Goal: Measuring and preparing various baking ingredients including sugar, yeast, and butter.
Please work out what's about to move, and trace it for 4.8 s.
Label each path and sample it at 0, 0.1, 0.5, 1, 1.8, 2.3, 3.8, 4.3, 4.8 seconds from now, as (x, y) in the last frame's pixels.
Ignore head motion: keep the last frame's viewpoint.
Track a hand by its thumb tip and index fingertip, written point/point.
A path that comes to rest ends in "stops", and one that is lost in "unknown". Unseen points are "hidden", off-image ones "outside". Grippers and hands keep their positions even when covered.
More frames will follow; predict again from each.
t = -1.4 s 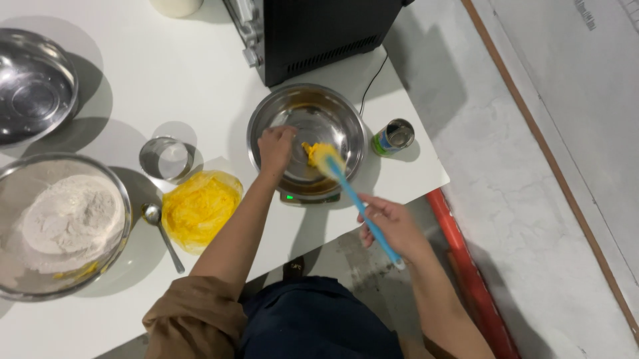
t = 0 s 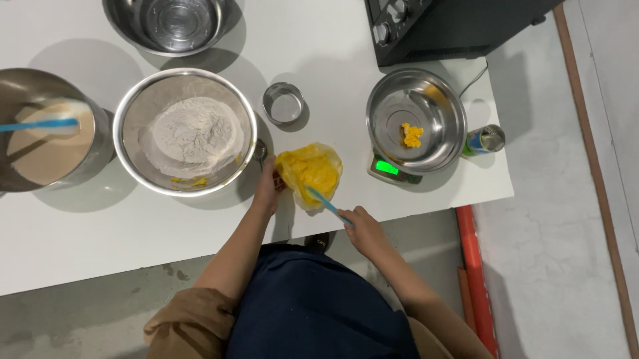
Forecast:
blue-handled spatula: (329, 206) (329, 206) (332, 209) (345, 215) (352, 223) (344, 192) (331, 198) (328, 180) (327, 180)
plastic bag of yellow butter: (310, 176) (308, 175) (308, 180) (302, 179) (305, 192) (308, 188) (309, 172) (305, 177) (311, 172)
left hand: (272, 157)/(289, 164) (271, 156)/(287, 165) (263, 152)/(286, 157) (253, 152)/(281, 156) (286, 174)/(298, 179) (287, 164)/(288, 167) (303, 137)/(312, 140) (291, 166)/(292, 168) (302, 157)/(301, 160)
right hand: (345, 225)/(339, 211) (344, 226)/(338, 212) (346, 231)/(341, 216) (360, 235)/(353, 220) (370, 243)/(361, 226) (364, 206)/(353, 194) (348, 213)/(337, 194) (349, 195)/(334, 178) (348, 193)/(334, 178)

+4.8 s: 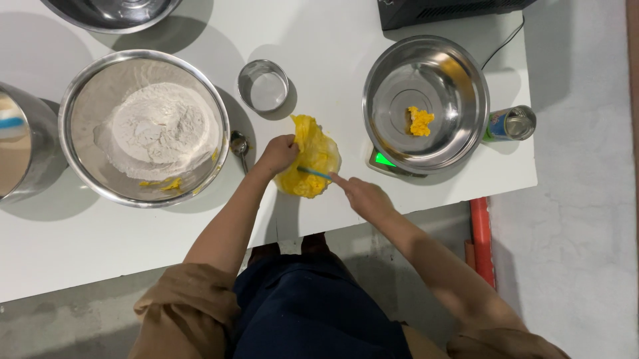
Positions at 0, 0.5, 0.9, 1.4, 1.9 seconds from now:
blue-handled spatula: (324, 176) (324, 191) (336, 195) (337, 193) (335, 183)
plastic bag of yellow butter: (309, 160) (307, 157) (314, 150) (318, 144) (308, 143)
left hand: (298, 144)/(297, 147) (299, 134)/(310, 136) (295, 125)/(302, 121) (297, 153)/(304, 160) (285, 148)/(295, 145)
right hand: (348, 190)/(332, 173) (342, 206)/(328, 184) (343, 201)/(335, 190) (341, 197)/(336, 184) (343, 195)/(337, 183)

